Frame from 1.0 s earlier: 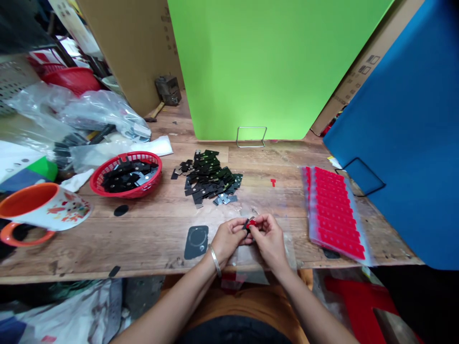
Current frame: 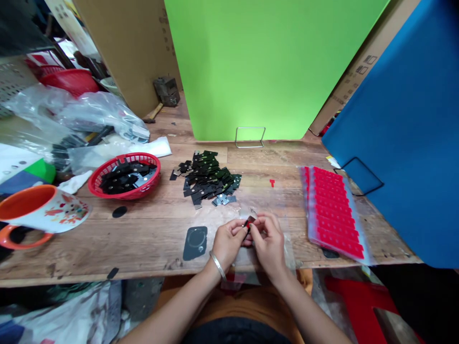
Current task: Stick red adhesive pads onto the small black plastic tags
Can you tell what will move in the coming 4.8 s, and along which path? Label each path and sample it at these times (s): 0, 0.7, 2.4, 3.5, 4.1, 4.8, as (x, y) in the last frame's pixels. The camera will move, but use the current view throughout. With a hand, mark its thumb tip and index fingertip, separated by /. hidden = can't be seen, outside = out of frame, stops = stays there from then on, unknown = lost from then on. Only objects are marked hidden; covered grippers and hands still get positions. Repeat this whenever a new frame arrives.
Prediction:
small black plastic tag: hidden hidden hidden (226, 215) (250, 208) (260, 176)
left hand: (253, 226)/(252, 223) (259, 228)/(256, 224) (149, 170)/(145, 158) (228, 214)/(230, 211) (252, 210)/(250, 212) (265, 174)/(265, 175)
right hand: (255, 225)/(254, 226) (257, 220)/(261, 222) (234, 208)/(230, 210) (239, 224)/(236, 218) (265, 198)/(261, 201) (274, 181)/(273, 181)

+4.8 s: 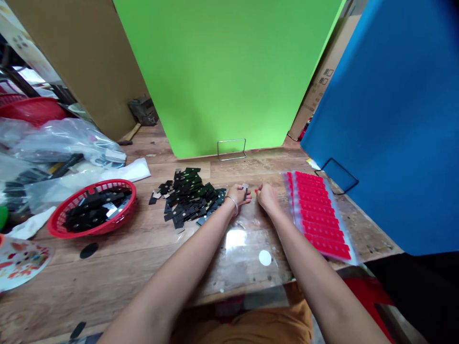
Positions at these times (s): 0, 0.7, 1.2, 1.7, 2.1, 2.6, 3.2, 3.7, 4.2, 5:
small black plastic tag: (245, 188) (248, 187) (249, 187) (245, 205) (237, 240) stops
red adhesive pad: (257, 191) (255, 191) (262, 189) (262, 207) (245, 234) (244, 235) stops
left hand: (249, 186)/(249, 187) (253, 185)/(253, 185) (251, 185)/(251, 186) (248, 206)/(248, 204) (243, 250)/(242, 234) (244, 251)/(242, 234) (246, 249)/(245, 233) (245, 241)/(243, 236) stops
right hand: (260, 192)/(259, 191) (259, 192)/(259, 190) (267, 190)/(264, 189) (259, 212)/(266, 208) (244, 238)/(249, 234) (242, 239)/(247, 236) (242, 240)/(245, 236) (245, 239)/(243, 238) (246, 233)/(247, 233) (244, 233)/(251, 226)

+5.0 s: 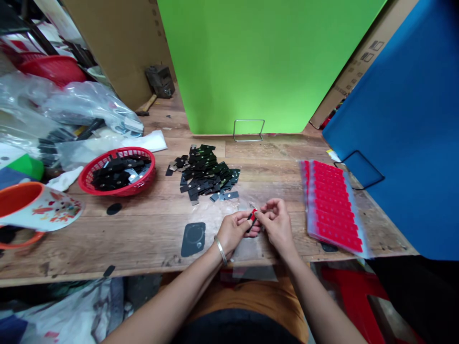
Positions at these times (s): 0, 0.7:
right hand: (257, 212)/(264, 206) (256, 212)/(256, 220)

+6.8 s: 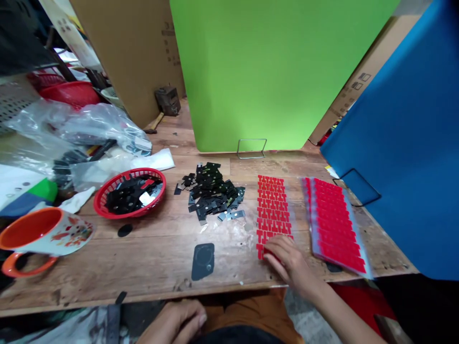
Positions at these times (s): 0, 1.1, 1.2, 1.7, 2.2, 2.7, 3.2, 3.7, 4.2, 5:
small black plastic tag: hidden (226, 237) (227, 238) (226, 240) (238, 238) (251, 224) (254, 217) (256, 216) (255, 218) (248, 235)
left hand: (208, 314)/(202, 337) (225, 244)/(225, 241) (222, 243)/(224, 241) (221, 244)/(222, 244) (239, 241)/(236, 241) (252, 222)/(250, 221) (254, 221)/(255, 221) (255, 221)/(257, 219) (255, 221)/(257, 220) (253, 240)/(251, 231)
right hand: (269, 256)/(262, 251) (235, 234)/(230, 235) (237, 240)/(232, 228) (235, 249)/(227, 238) (266, 233)/(264, 234) (264, 233)/(261, 232) (265, 233)/(263, 233) (267, 233)/(263, 229) (268, 232)/(264, 233) (260, 236)/(265, 234)

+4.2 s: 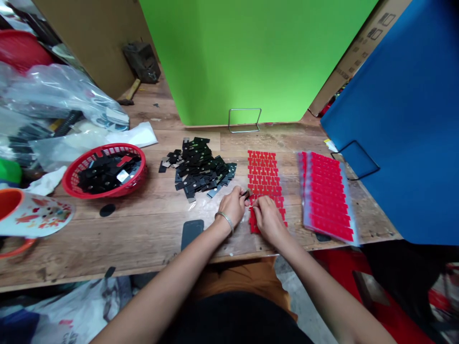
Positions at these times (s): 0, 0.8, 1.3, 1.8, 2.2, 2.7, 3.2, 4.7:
small black plastic tag: (245, 194) (236, 211) (236, 214) stops
red adhesive pad: hidden (248, 210) (242, 216) stops
left hand: (245, 198)/(247, 196) (241, 216)/(239, 207) (240, 223)/(239, 214) (239, 222)/(239, 214) (239, 223)/(239, 214) (239, 224)/(239, 213) (239, 219)/(238, 214) (241, 219)/(240, 212)
right hand: (258, 208)/(254, 209) (249, 212)/(254, 210) (241, 218)/(245, 215) (240, 218)/(245, 215) (240, 219)/(244, 216) (239, 218)/(244, 215) (240, 219)/(240, 217) (246, 210)/(245, 212)

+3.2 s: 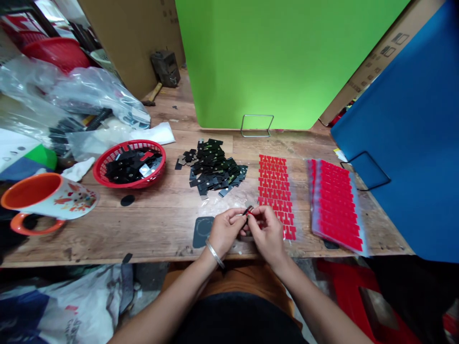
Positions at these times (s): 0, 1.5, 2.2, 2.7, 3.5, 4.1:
small black plastic tag: (247, 211) (249, 213) (249, 212) (250, 217) (132, 171) hidden
left hand: (251, 217)/(249, 213) (254, 217)/(252, 211) (251, 216)/(252, 211) (250, 218)/(251, 213) (147, 166)/(150, 162) (209, 185)/(207, 183)
right hand: (252, 217)/(252, 215) (258, 209)/(257, 210) (257, 209)/(258, 209) (258, 206)/(253, 212) (253, 216)/(250, 222) (266, 221)/(263, 223)

